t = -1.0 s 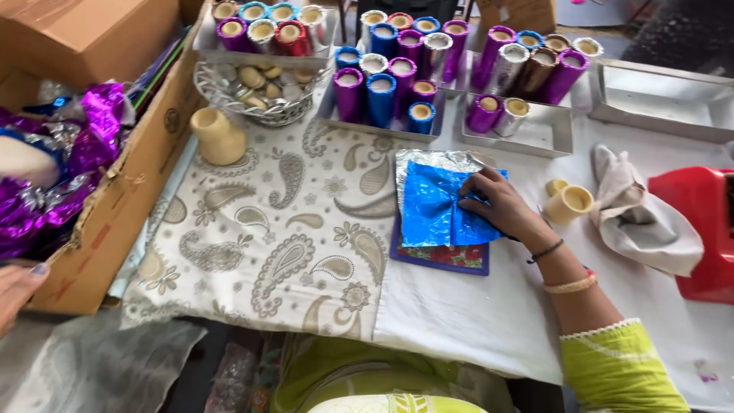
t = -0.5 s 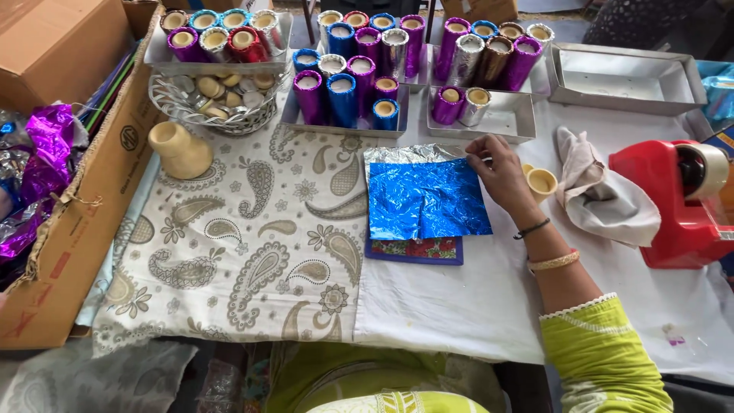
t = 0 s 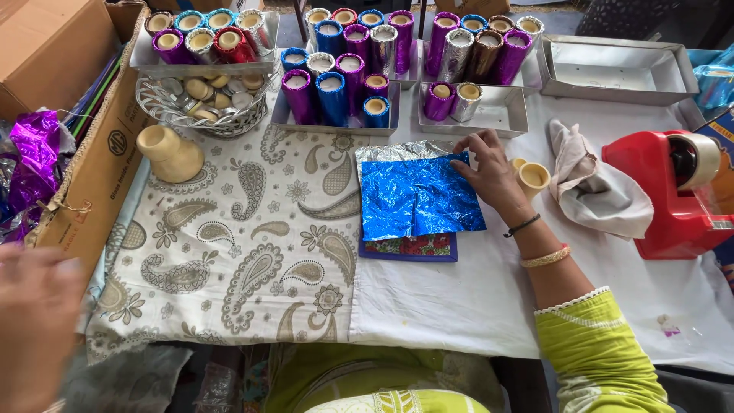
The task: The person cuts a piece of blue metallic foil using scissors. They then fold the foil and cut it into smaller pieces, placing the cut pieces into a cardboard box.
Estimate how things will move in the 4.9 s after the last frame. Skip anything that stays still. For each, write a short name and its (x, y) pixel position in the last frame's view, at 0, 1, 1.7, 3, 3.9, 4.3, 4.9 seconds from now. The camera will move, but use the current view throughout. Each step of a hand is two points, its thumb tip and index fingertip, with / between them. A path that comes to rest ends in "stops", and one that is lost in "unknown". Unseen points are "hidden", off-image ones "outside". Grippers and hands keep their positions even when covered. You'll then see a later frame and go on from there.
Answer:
blue metallic foil sheet with silver back: (420, 197) (433, 190) (436, 185) (413, 174) (418, 164) (421, 181) (426, 198)
crinkled silver foil sheet: (399, 155) (361, 181) (243, 165) (250, 132) stops
left hand: (68, 271)/(55, 274) (332, 157)/(344, 151) (295, 180)/(275, 154) (324, 140)/(329, 128) (393, 165)/(390, 160) (383, 158)/(383, 162) (401, 174)/(404, 171)
right hand: (452, 164)/(459, 150) (471, 163)/(465, 148) (469, 166)/(460, 152) (456, 160)/(461, 139) (511, 150)/(459, 132) (457, 161)/(449, 149) (446, 155)/(457, 127)

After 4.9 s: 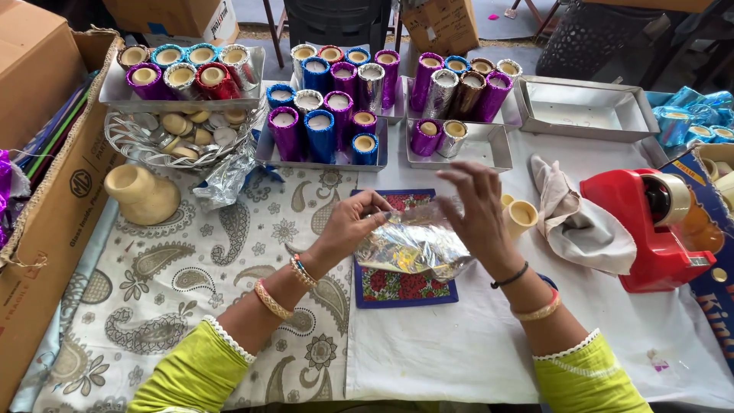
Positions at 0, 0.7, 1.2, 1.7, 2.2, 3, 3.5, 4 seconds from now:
blue metallic foil sheet with silver back: (413, 241) (412, 257) (412, 256) (406, 252) (412, 249) (415, 248) (417, 252) (418, 255)
left hand: (387, 217)/(389, 213) (401, 230)/(394, 228) (387, 222)/(384, 227) (325, 216)/(319, 214) (100, 354)/(99, 344) (117, 387)/(113, 365) (228, 264)/(242, 249) (321, 217)/(331, 207)
right hand: (432, 200)/(443, 173) (403, 237)/(411, 229) (403, 248)/(398, 237) (412, 224)/(412, 220) (415, 222)/(414, 215) (411, 231)/(404, 221) (401, 246)/(408, 224) (403, 244)/(407, 229)

